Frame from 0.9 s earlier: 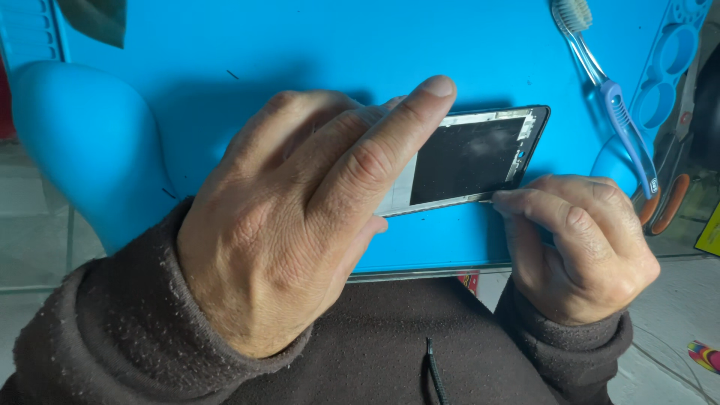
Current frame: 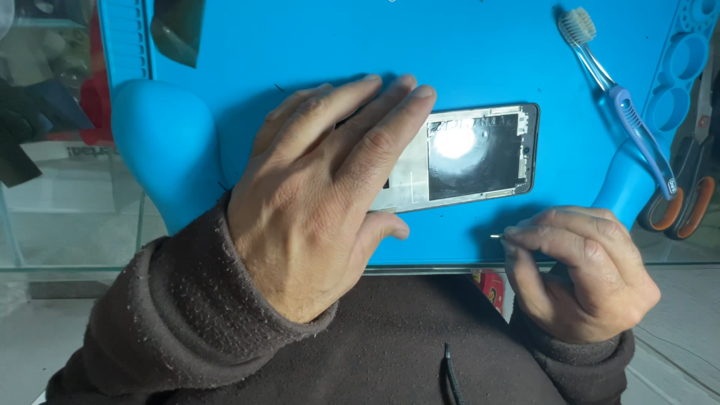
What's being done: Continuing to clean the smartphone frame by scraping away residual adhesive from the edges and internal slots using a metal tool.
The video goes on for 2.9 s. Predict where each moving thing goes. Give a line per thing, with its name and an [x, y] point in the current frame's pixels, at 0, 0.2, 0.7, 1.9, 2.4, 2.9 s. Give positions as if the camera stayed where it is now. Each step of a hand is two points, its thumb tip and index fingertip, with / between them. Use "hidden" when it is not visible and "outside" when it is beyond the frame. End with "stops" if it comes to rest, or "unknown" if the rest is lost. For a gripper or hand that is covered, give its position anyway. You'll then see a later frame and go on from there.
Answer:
smartphone frame: [428, 162] [451, 157] [451, 157] [448, 128] [444, 119] [442, 121]
thin metal scraping tool: [499, 236] [475, 288] [471, 287] [554, 116] [545, 109] [528, 110]
left hand: [407, 236]/[420, 102] [455, 306]/[485, 212] [475, 295]/[461, 281] [439, 161]/[428, 91] [432, 151]/[426, 88] [437, 148]/[428, 88]
right hand: [512, 224]/[517, 233] [475, 289]/[492, 282] [477, 296]/[485, 279] [572, 108]/[576, 118] [564, 101]/[566, 109] [549, 102]/[543, 106]

